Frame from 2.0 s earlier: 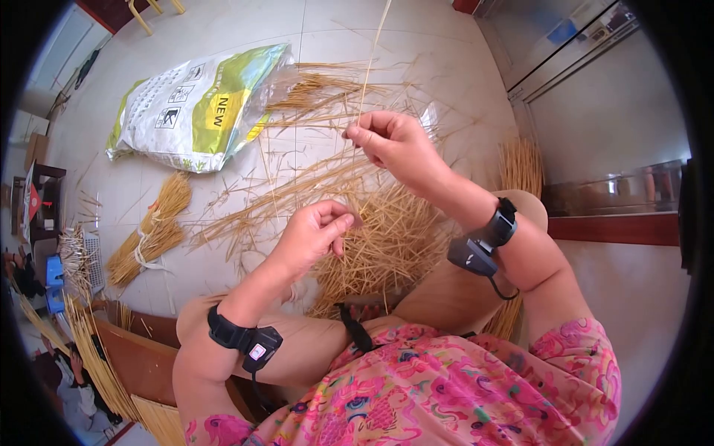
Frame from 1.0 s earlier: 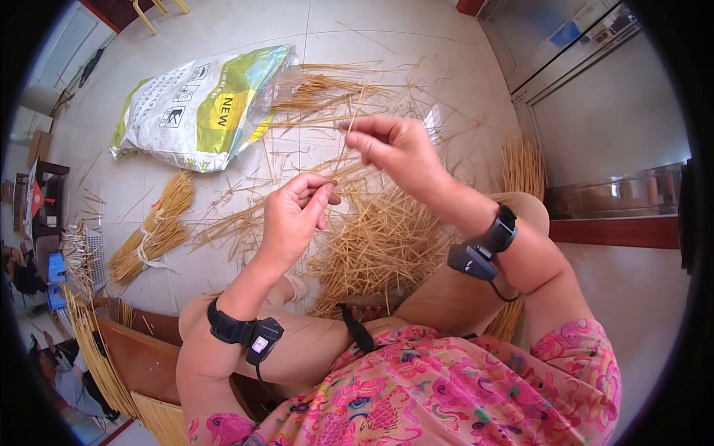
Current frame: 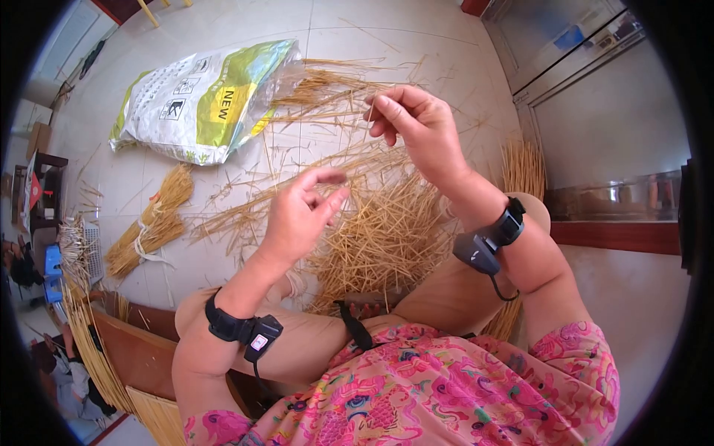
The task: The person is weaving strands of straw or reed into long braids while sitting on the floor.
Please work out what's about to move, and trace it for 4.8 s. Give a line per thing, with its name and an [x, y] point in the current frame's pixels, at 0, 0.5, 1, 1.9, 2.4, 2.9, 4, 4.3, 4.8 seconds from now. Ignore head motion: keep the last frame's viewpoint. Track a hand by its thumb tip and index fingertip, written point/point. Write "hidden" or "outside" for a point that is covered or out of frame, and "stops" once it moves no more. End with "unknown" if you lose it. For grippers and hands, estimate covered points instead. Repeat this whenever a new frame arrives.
thin straw stalk: [364, 134] [328, 161] [325, 158] [310, 175] [311, 165] [310, 168] [315, 161] [320, 161] [324, 165]
left hand: [342, 190]/[343, 179] [323, 157]/[322, 152] [293, 142]/[300, 142] [226, 133]/[234, 132] [307, 155]/[304, 153] [279, 141]/[281, 148] [313, 166]/[309, 163] [323, 176]/[321, 170] [321, 175]/[322, 175]
right hand: [382, 100]/[370, 107] [335, 163]/[334, 156] [339, 149]/[342, 148] [334, 173]/[332, 161] [318, 173]/[319, 172] [326, 157]/[329, 160] [323, 166]/[325, 167] [327, 160]/[326, 161] [334, 163]/[336, 160]

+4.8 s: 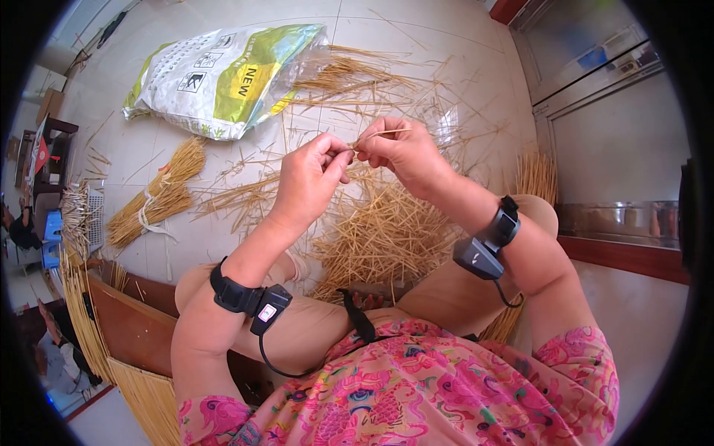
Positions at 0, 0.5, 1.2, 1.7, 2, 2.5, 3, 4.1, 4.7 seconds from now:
thin straw stalk: [353, 146] [357, 151] [340, 150] [354, 150] [333, 152] [329, 168] [353, 203] hidden hidden
left hand: [348, 156]/[348, 156] [354, 160]/[356, 164] [337, 158]/[338, 164] [348, 162]/[344, 167] [332, 152]/[333, 159] [322, 134]/[330, 137] [269, 102]/[273, 102] [292, 134]/[284, 124] [295, 209]/[295, 207]
right hand: [364, 145]/[366, 142] [363, 145]/[378, 136] [386, 169]/[388, 160] [380, 116]/[387, 111] [394, 162]/[406, 163] [342, 213]/[343, 221] [379, 226]/[382, 227] [514, 331]/[515, 332] [467, 189]/[456, 180]

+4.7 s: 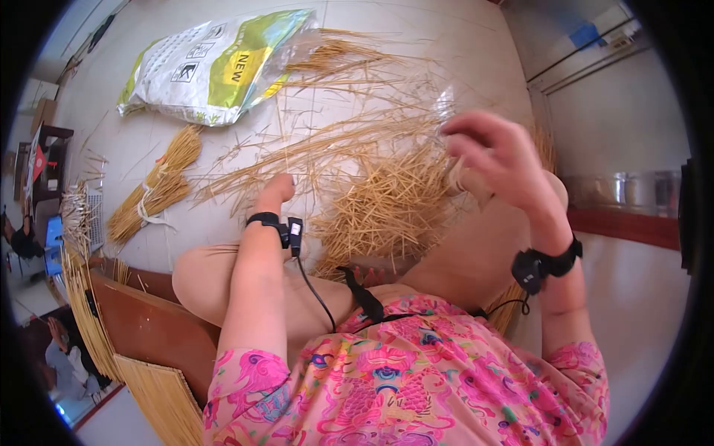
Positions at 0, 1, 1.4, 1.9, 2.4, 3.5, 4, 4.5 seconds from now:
long straw stalk: hidden hidden hidden hidden [355, 148] [257, 101] [270, 78] [281, 62]
left hand: [292, 188]/[292, 186] [329, 159]/[327, 154] [314, 139]/[312, 133] [340, 148]/[339, 147] [348, 149]/[345, 150] [150, 114]/[151, 128] [176, 84]/[177, 100] [162, 85]/[170, 109]
right hand: [458, 140]/[447, 133] [413, 144]/[414, 132] [411, 146]/[408, 133] [405, 146]/[407, 135] [414, 146]/[417, 135] [350, 176]/[348, 184] [363, 72]/[341, 74] [379, 35]/[345, 43]

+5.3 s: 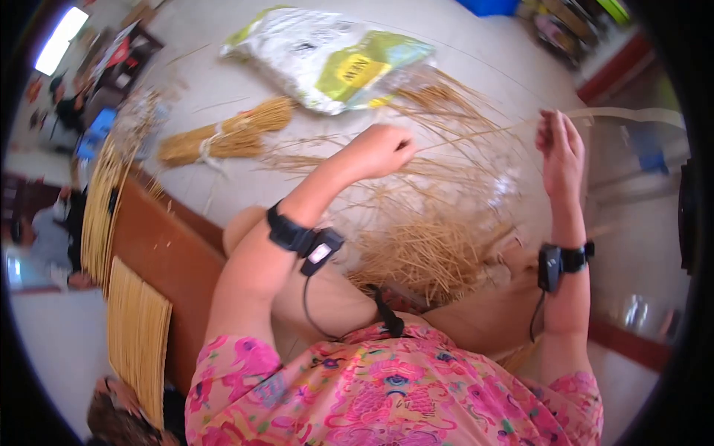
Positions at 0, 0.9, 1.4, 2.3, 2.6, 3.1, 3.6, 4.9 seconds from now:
long straw stalk: [513, 126] [510, 156] [492, 160] [483, 164] [482, 166] [470, 140] [447, 115] [456, 89]
left hand: [413, 148]/[404, 153] [475, 193]/[474, 202] [471, 183]/[474, 195] [467, 187]/[467, 189] [452, 161]/[452, 160] [471, 149]/[471, 148] [450, 120]/[453, 121] [416, 72]/[397, 26]
right hand: [555, 114]/[541, 113] [532, 122]/[521, 135] [488, 155]/[481, 173] [482, 154]/[477, 176] [478, 164]/[472, 184] [452, 188]/[449, 203] [461, 180]/[462, 179] [463, 162]/[449, 167]

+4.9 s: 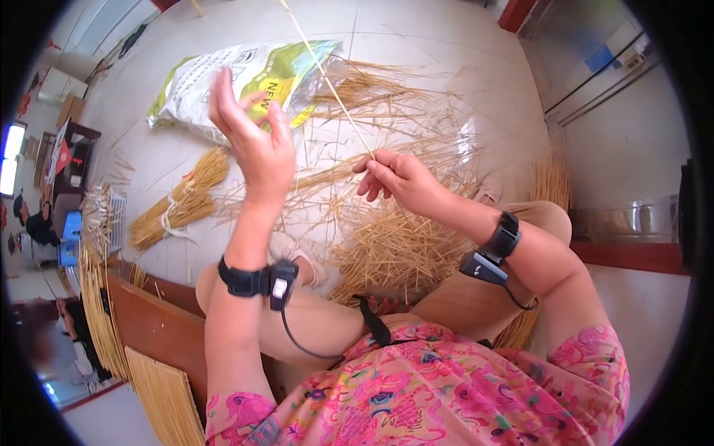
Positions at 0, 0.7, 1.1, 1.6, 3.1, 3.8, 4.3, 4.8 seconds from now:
long straw stalk: [335, 91] [366, 73] [422, 71] [391, 97] [388, 92] [381, 93] stops
left hand: [273, 104]/[228, 73] [370, 131]/[376, 133] [402, 156]/[401, 138] [387, 134]/[390, 140] [382, 140]/[387, 149] [380, 139]/[388, 153] stops
right hand: [370, 165]/[360, 175] [410, 92]/[399, 87] [418, 95]/[415, 102] [394, 122]/[391, 125] [389, 134]/[390, 137] stops

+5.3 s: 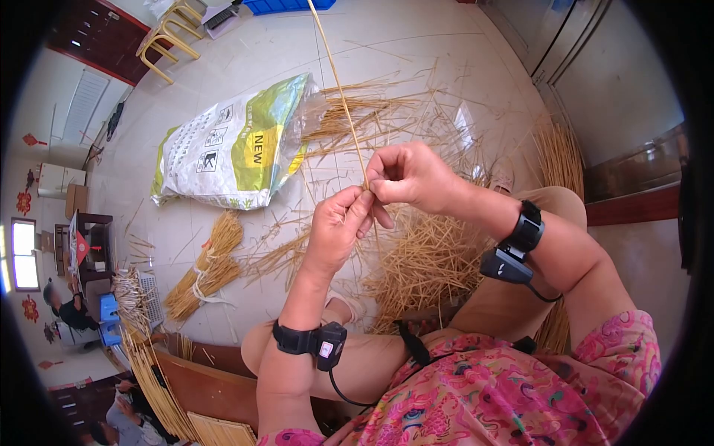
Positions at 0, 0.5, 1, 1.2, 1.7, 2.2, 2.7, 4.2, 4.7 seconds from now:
long straw stalk: [357, 145] [355, 146] [361, 146] [364, 145] [369, 146] [362, 147] [367, 148] [378, 139] [382, 141]
left hand: [366, 192]/[380, 207] [366, 190]/[383, 199] [367, 191]/[382, 202] [369, 191]/[382, 203] [369, 191]/[383, 205] [367, 188]/[370, 189] [367, 193]/[371, 194] [378, 198]/[380, 199] [382, 201]/[382, 200]
right hand: [376, 191]/[378, 192] [371, 185]/[374, 187] [371, 186]/[377, 188] [373, 188]/[379, 189] [374, 191]/[378, 193] [373, 182]/[375, 181] [375, 185]/[377, 187] [389, 108]/[384, 108] [388, 120]/[386, 121]

